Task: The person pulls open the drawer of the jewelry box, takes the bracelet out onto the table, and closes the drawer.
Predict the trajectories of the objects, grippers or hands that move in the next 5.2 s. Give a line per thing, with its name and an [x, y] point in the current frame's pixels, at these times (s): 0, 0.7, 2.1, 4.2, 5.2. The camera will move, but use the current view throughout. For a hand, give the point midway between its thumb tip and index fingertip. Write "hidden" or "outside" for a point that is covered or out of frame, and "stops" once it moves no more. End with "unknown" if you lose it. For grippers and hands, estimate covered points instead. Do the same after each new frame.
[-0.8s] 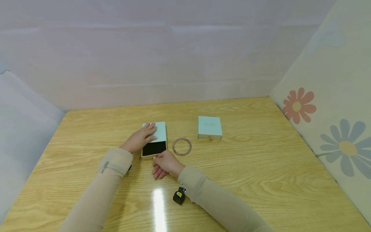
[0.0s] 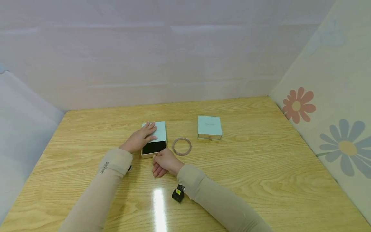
right hand: [155, 164] [156, 162] [155, 161] [154, 154] [154, 154]

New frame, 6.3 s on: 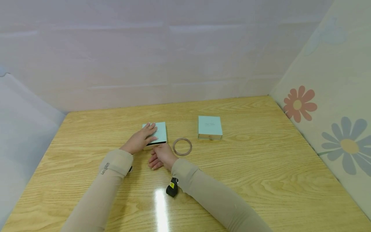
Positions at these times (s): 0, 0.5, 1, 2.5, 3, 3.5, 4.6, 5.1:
right hand: [155, 152] [155, 151] [155, 149] [169, 156] [180, 155] [191, 151] [209, 144] [211, 144]

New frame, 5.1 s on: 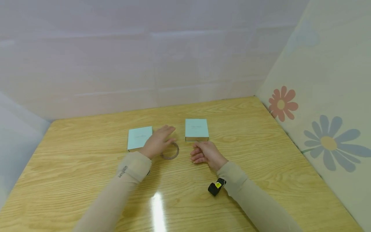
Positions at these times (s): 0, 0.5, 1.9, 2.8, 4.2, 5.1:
left hand: [179, 135] [187, 135] [199, 129] [203, 129] stops

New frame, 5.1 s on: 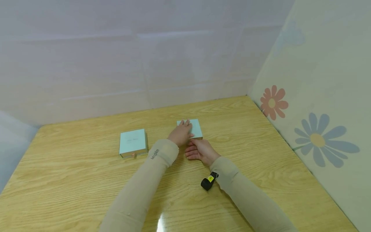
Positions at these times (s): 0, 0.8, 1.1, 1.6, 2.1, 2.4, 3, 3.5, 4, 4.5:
right hand: [192, 143] [192, 144] [192, 146] [192, 148] [193, 148] [192, 149] [192, 151] stops

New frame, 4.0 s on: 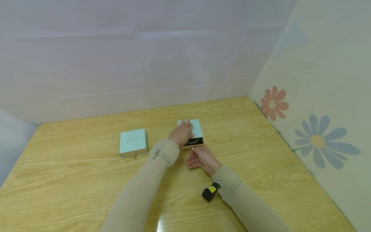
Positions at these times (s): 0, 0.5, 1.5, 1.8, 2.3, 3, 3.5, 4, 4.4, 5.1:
right hand: [194, 152] [194, 153] [194, 155] [194, 155] [194, 156] [194, 158] [194, 160] [194, 161] stops

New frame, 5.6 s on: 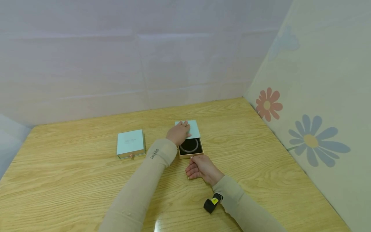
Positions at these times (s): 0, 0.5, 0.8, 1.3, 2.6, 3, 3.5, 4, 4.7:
pale brown bangle bracelet: [190, 145] [190, 145] [190, 145] [190, 145] [187, 147] [189, 147] [192, 147] [193, 149] [199, 145]
right hand: [192, 163] [192, 163] [196, 156] [195, 149] [189, 154] [194, 154] [198, 156] [198, 152] [208, 143]

